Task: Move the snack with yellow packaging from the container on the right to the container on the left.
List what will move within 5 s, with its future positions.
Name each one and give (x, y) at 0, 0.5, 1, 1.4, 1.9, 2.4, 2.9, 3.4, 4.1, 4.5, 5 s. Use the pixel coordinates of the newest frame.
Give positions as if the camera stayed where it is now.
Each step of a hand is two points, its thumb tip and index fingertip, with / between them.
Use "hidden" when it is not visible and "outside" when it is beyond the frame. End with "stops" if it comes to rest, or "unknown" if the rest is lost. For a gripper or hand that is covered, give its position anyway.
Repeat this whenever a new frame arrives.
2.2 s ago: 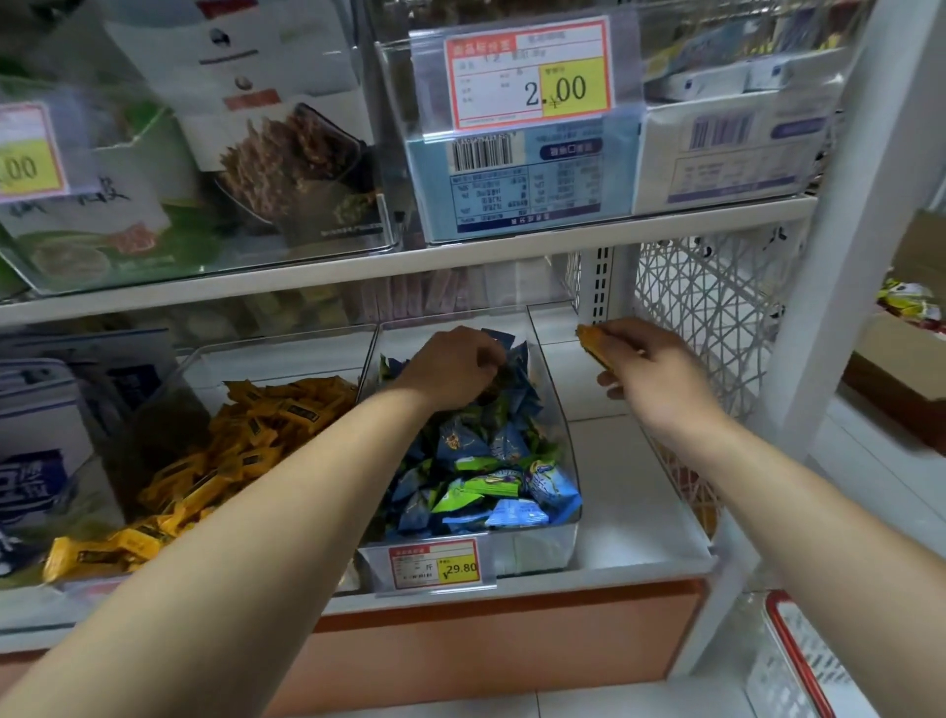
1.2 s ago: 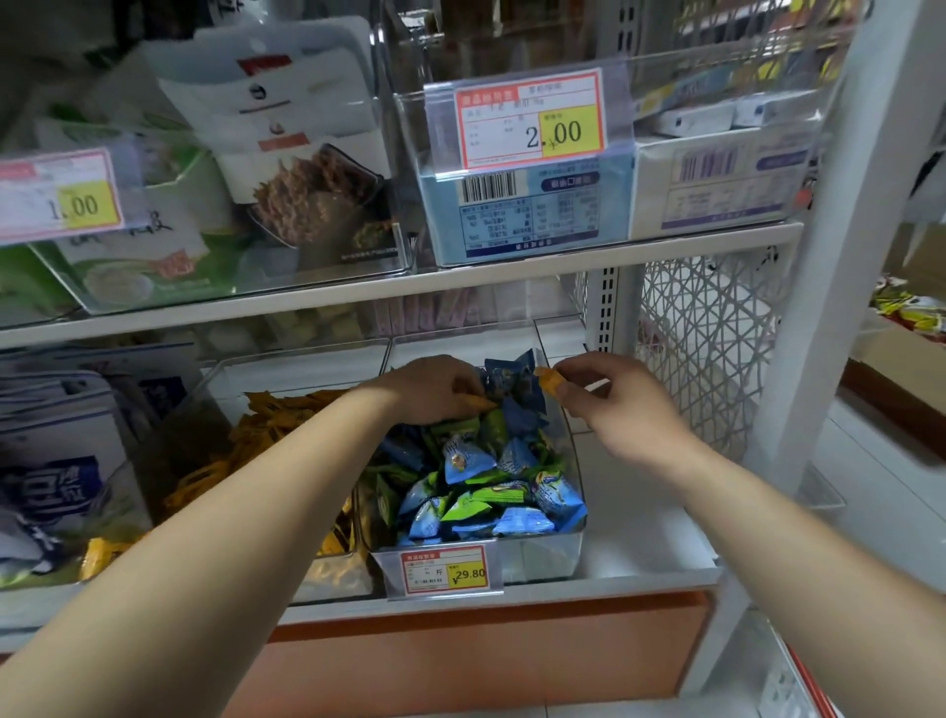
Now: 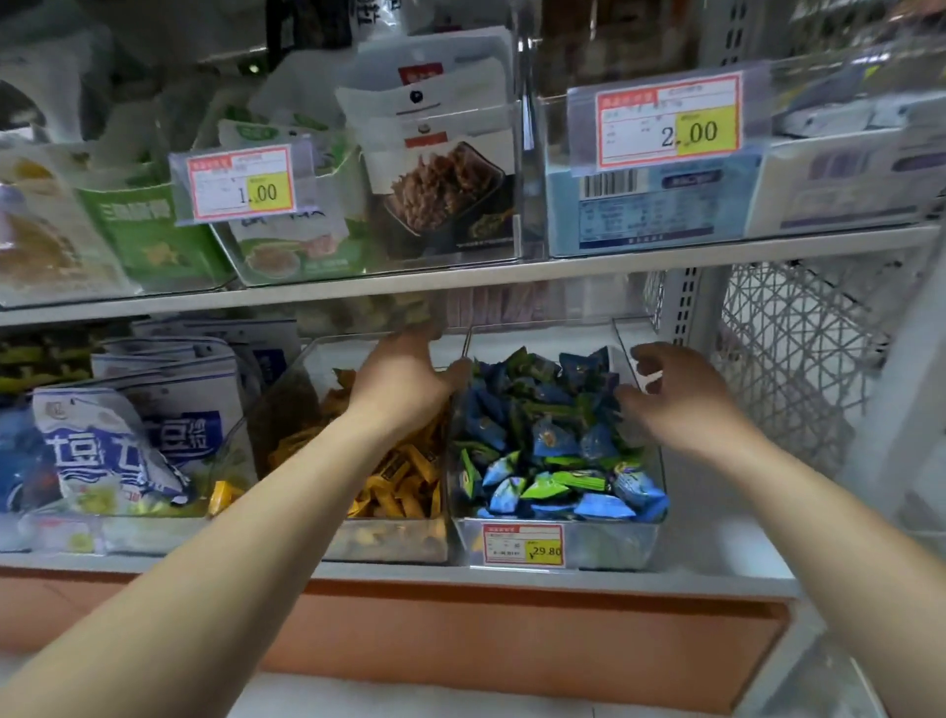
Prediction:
bunch of yellow wrapped snacks: hidden hidden hidden hidden (595, 377) (597, 379) (599, 383) (598, 365) (607, 361) (689, 347) (675, 363)
left hand: (469, 355)/(443, 320) (620, 416)/(611, 385) (574, 404)/(573, 389) (585, 386)/(596, 383) (603, 397)/(571, 367) (616, 411)/(590, 354) (615, 408)/(600, 373) (606, 385)/(604, 362) (588, 358)/(595, 339) (599, 343)/(604, 336) (619, 408)/(611, 389)
right hand: (614, 386)/(626, 352) (628, 405)/(627, 385) (625, 404)/(626, 376) (626, 404)/(626, 379) (624, 405)/(627, 375) (624, 405)/(625, 377) (625, 406)/(628, 380) (627, 405)/(628, 379) (597, 376)/(604, 314) (673, 355)/(679, 334) (663, 374)/(666, 360)

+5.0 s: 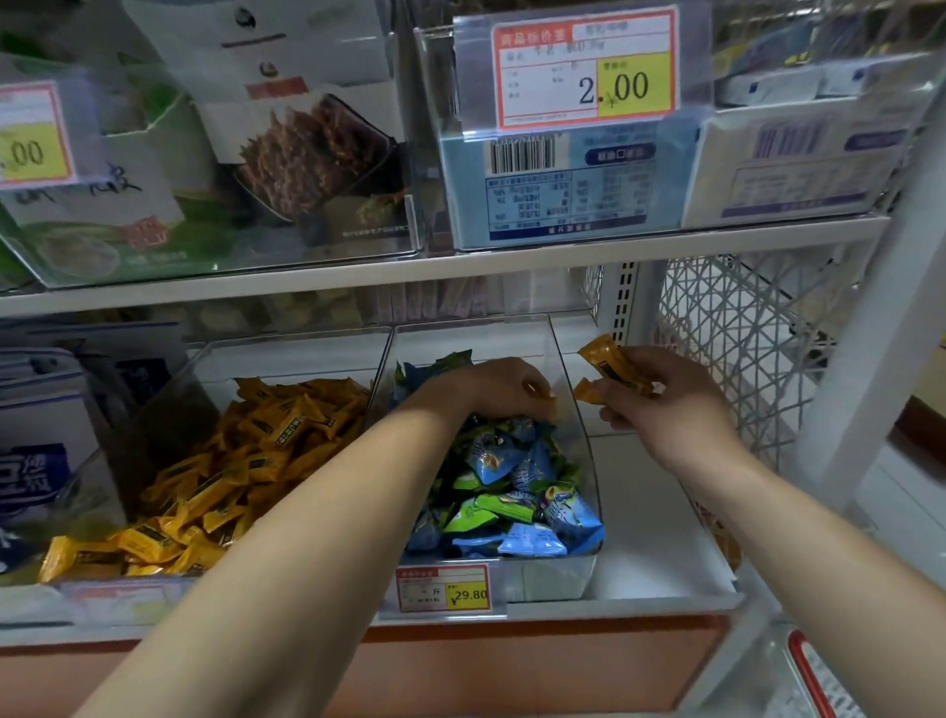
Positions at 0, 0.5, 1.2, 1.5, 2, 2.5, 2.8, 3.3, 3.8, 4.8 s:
bunch of yellow wrapped snacks: (612, 367) (603, 342) (351, 385) (266, 371) hidden hidden hidden hidden hidden hidden
yellow wrapped snack: (538, 392) (521, 329) (305, 410) (221, 389) hidden hidden hidden hidden hidden hidden
left hand: (556, 414)/(548, 393) (534, 317)/(526, 321) (348, 394)/(360, 393) (262, 382)/(257, 369) (275, 431)/(290, 405) (369, 490)/(360, 443) (364, 493)/(360, 440) (365, 493)/(359, 439) (364, 491)/(357, 435) (365, 492)/(355, 430)
right hand: (599, 379)/(602, 363) (596, 359)/(611, 329) (360, 393)/(354, 398) (281, 385)/(269, 378) (380, 417)/(375, 405) (372, 515)/(360, 469) (409, 467)/(404, 424) (415, 418)/(413, 373) (395, 465)/(397, 423) (410, 470)/(403, 458)

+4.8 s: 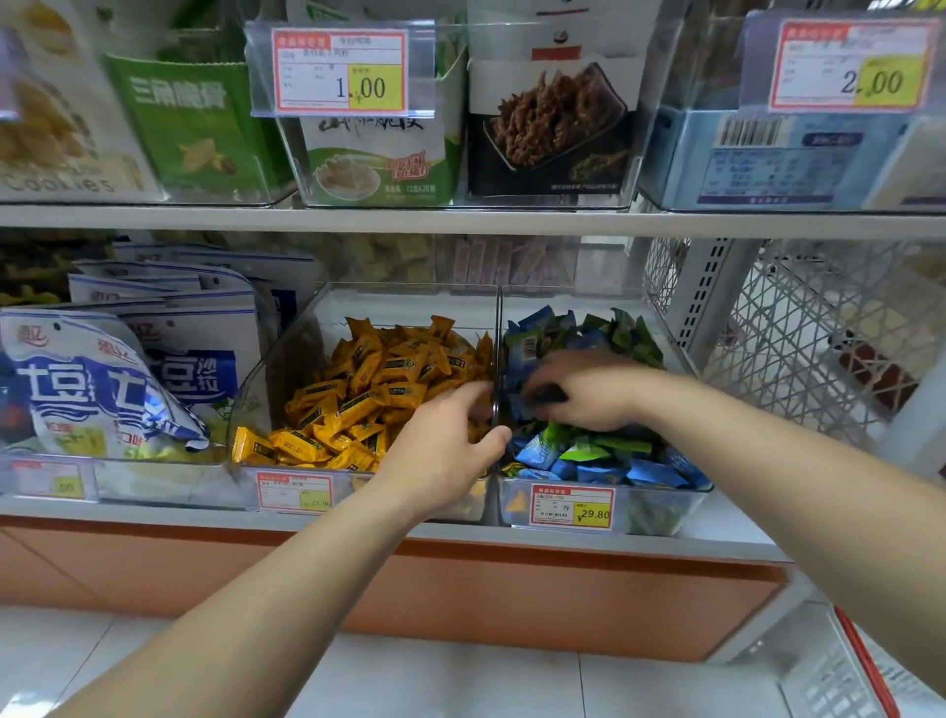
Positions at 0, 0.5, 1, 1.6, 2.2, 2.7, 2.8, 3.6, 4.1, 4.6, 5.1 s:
yellow wrapped snack: hidden hidden hidden (572, 364) (496, 359) (449, 379) (449, 378) (452, 363) hidden hidden hidden
left hand: (507, 418)/(492, 367) (507, 418)/(492, 369) (505, 422)/(492, 369) (505, 408)/(486, 351) (505, 369)/(494, 357) (460, 380)/(441, 374) (458, 381)/(441, 376) (453, 332)/(457, 330) (465, 368)/(430, 317) (514, 409)/(498, 368) (507, 415)/(495, 368)
right hand: (531, 409)/(518, 400) (591, 343)/(570, 344) (527, 415)/(534, 403) (569, 376)/(561, 353) (556, 348)/(549, 343) (544, 432)/(536, 401) (547, 430)/(537, 401) (475, 349)/(465, 347) (520, 401)/(512, 378) (581, 333)/(580, 304) (497, 433)/(493, 418)

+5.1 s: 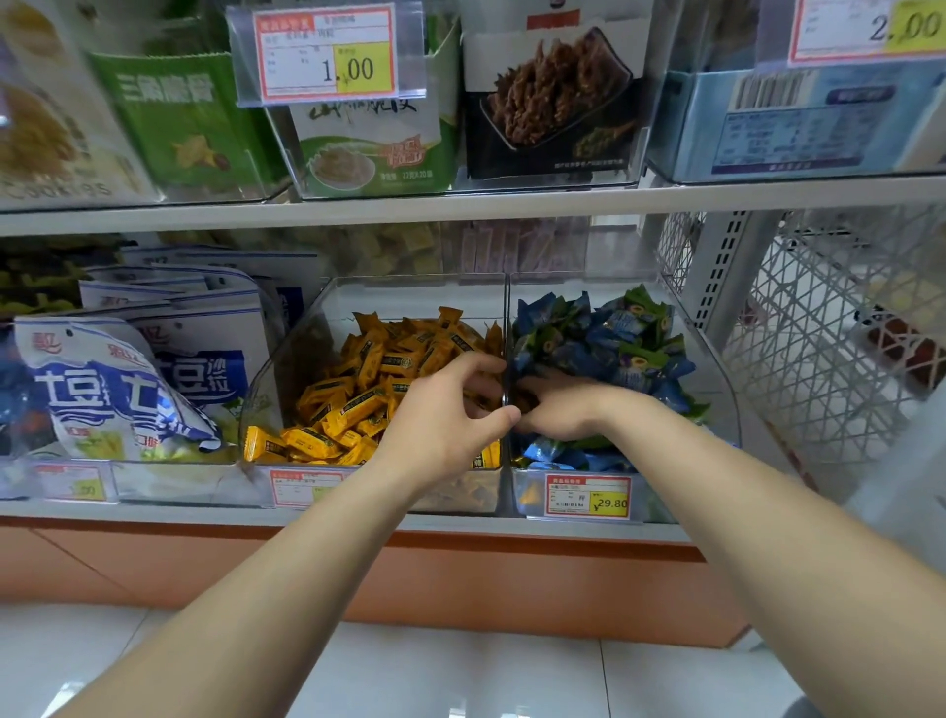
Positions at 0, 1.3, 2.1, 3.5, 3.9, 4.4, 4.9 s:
yellow wrapped snack: hidden (535, 397) (494, 328) hidden hidden hidden hidden
left hand: (517, 405)/(504, 358) (518, 407)/(506, 360) (513, 335)/(516, 331) (523, 409)/(505, 349) stops
right hand: (509, 424)/(505, 409) (524, 415)/(523, 407) (507, 305)/(518, 311) (576, 315)/(580, 309) (545, 384)/(540, 356) (515, 452)/(505, 395) (609, 310)/(612, 294)

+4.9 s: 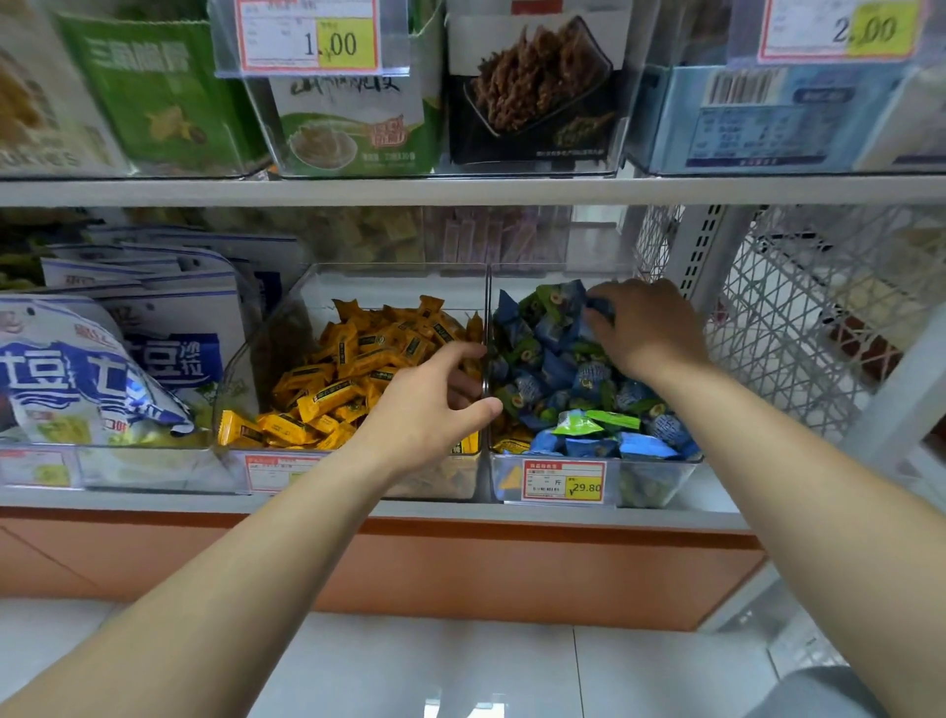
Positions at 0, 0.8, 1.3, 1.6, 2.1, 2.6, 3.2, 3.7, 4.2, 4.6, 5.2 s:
bunch of yellow wrapped snacks: hidden hidden hidden hidden hidden hidden (502, 406) (510, 377) (525, 351) (526, 330) (495, 295)
blue and green wrapped snack: hidden hidden (565, 343) (618, 390) hidden hidden hidden hidden hidden hidden hidden
left hand: (501, 396)/(486, 337) (498, 397)/(484, 337) (498, 398)/(484, 339) (498, 397)/(484, 340) (499, 399)/(484, 338) (495, 403)/(486, 339) (495, 407)/(485, 342) (493, 405)/(484, 344) (537, 384)/(507, 311) (552, 355)/(512, 298) (519, 316)/(489, 256)
right hand: (587, 301)/(591, 286) (527, 429)/(498, 375) (555, 331)/(557, 294) (599, 354)/(597, 336) (491, 415)/(497, 411) (503, 459)/(485, 386) (493, 464)/(490, 411) (491, 407)/(493, 389) (501, 338)/(499, 340) (534, 335)/(511, 326) (496, 292)/(487, 308)

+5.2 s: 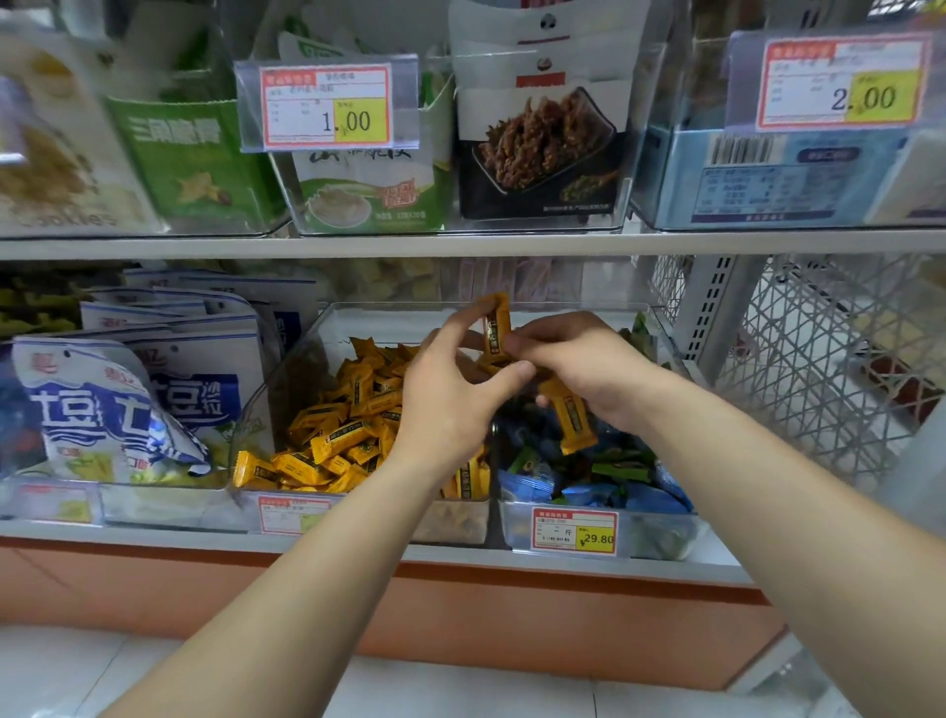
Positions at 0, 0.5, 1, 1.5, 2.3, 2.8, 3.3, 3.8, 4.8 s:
yellow wrapped snack: hidden hidden hidden hidden (529, 489) (523, 493) (505, 386) (477, 423) (462, 361)
left hand: (526, 362)/(497, 303) (399, 391)/(382, 352) (506, 439)/(482, 397) (506, 447)/(493, 411) (506, 446)/(491, 407) (508, 449)/(492, 407) (504, 398)/(505, 375) (479, 434)/(473, 410) (463, 347)/(488, 363)
right hand: (504, 337)/(496, 352) (450, 346)/(426, 335) (502, 423)/(499, 423) (495, 496)/(510, 503) (532, 378)/(528, 361) (526, 483)/(521, 483) (529, 363)/(531, 360) (536, 560)/(536, 521) (505, 381)/(506, 374)

